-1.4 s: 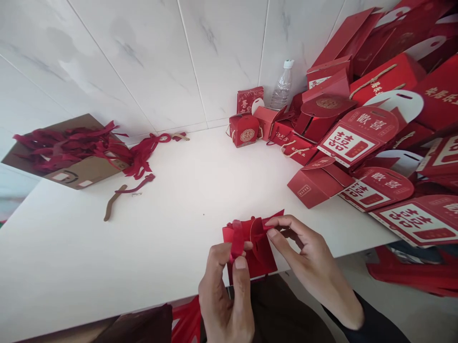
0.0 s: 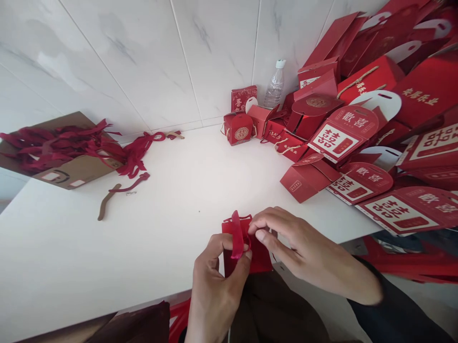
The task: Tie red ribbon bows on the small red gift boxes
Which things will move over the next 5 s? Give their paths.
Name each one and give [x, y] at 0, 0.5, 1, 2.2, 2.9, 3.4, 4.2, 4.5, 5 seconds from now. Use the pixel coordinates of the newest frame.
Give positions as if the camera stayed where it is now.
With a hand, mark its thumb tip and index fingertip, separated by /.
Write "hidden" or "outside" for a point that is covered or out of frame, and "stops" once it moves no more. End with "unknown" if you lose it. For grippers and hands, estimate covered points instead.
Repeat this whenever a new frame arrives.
red satin ribbon: [238, 238] [242, 235] [241, 239] [242, 239] [244, 243] [244, 250] [244, 248] [242, 247] [241, 244]
left hand: [247, 249]/[248, 255] [235, 245]/[244, 245] [235, 247]/[242, 252] [234, 245]/[243, 241] [236, 250]/[241, 250] [234, 257]/[241, 254] [231, 256]/[237, 248] [233, 255]/[238, 248] [229, 257]/[234, 249]
right hand: [257, 229]/[253, 237] [246, 235]/[240, 243] [248, 239]/[243, 246] [248, 235]/[241, 237] [251, 240]/[251, 241] [256, 246]/[266, 250] [252, 236]/[256, 244] [252, 228]/[256, 235] [251, 215]/[254, 225]

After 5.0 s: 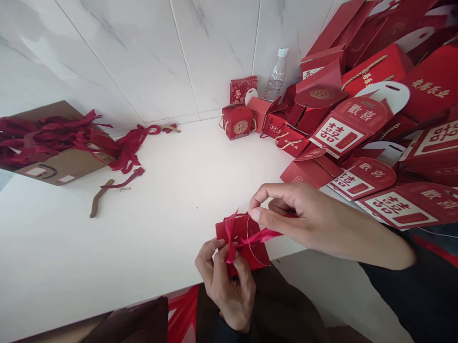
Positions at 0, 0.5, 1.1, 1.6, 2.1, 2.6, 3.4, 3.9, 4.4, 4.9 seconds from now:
small red gift box with red cord: [243, 245] [240, 246] [237, 247] [240, 251] [255, 265] [253, 256] [267, 252] [266, 249] [262, 246] [257, 244]
red satin ribbon: [240, 242] [237, 242] [236, 243] [243, 243] [219, 220] [232, 226] [253, 216] [258, 221] [261, 238] [253, 238]
left hand: [228, 255]/[233, 247] [217, 258]/[223, 245] [204, 247]/[208, 245] [213, 234]/[223, 247] [242, 233]/[244, 243] [246, 236]/[247, 230] [249, 229]/[251, 237] [242, 232]/[241, 237] [211, 238]/[209, 240] [200, 238]/[197, 244]
right hand: [252, 213]/[255, 224] [254, 236]/[247, 237] [269, 230]/[272, 243] [276, 227]/[275, 229] [235, 225]/[199, 224] [243, 231]/[241, 227] [269, 220]/[256, 201] [275, 217]/[266, 202] [298, 231]/[293, 221] [289, 246]/[287, 240]

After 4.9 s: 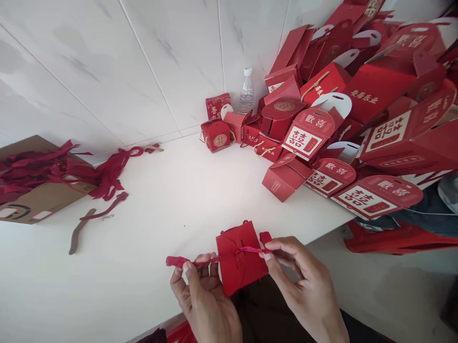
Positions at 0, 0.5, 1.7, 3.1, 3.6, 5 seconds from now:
red satin ribbon: [238, 252] [247, 244] [236, 237] [236, 233] [234, 238] [236, 252]
left hand: [186, 260]/[184, 267] [208, 239]/[203, 239] [237, 244]/[237, 243] [240, 239]/[243, 260] [235, 234]/[245, 243] [243, 251]/[242, 250]
right hand: [270, 255]/[267, 249] [268, 226]/[259, 219] [251, 240]/[236, 234] [245, 232]/[230, 232] [247, 233]/[244, 236] [251, 250]/[233, 241]

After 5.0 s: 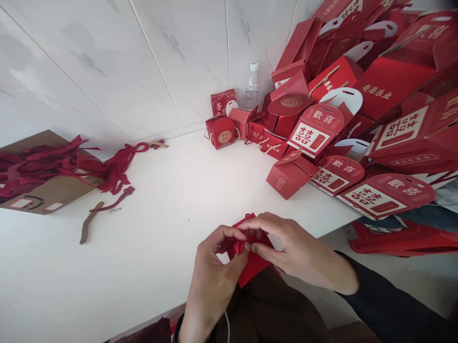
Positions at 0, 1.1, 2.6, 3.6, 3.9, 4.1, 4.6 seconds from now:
left hand: [247, 245]/[246, 244] [238, 246]/[249, 233] [231, 242]/[219, 229] [224, 253]/[221, 233] [220, 261]/[212, 238] [223, 264]/[209, 238] [213, 264]/[205, 244]
right hand: [255, 244]/[238, 235] [248, 236]/[246, 241] [246, 237]/[246, 244] [264, 229]/[268, 237] [271, 228]/[274, 237] [273, 228]/[278, 238] [271, 225]/[268, 218]

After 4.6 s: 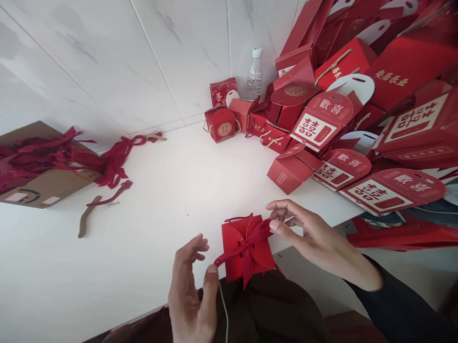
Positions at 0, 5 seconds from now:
small red gift box with gold cord: [221, 125] [209, 159]
left hand: [211, 260]/[202, 240] [201, 171]/[207, 167]

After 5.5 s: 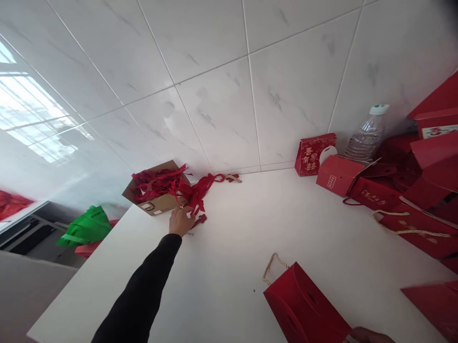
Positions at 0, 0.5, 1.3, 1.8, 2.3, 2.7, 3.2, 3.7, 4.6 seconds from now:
small red gift box with gold cord: [300, 269] [299, 315] [299, 315] [299, 315] [299, 315] [299, 315] [299, 315] [306, 327] [307, 325]
red satin ribbon: [188, 206] [177, 195] [289, 294] hidden outside outside outside outside outside
left hand: [197, 207]/[194, 205] [169, 194]/[168, 193] [294, 314]/[296, 312] outside outside outside outside outside/[322, 338] outside/[318, 331]

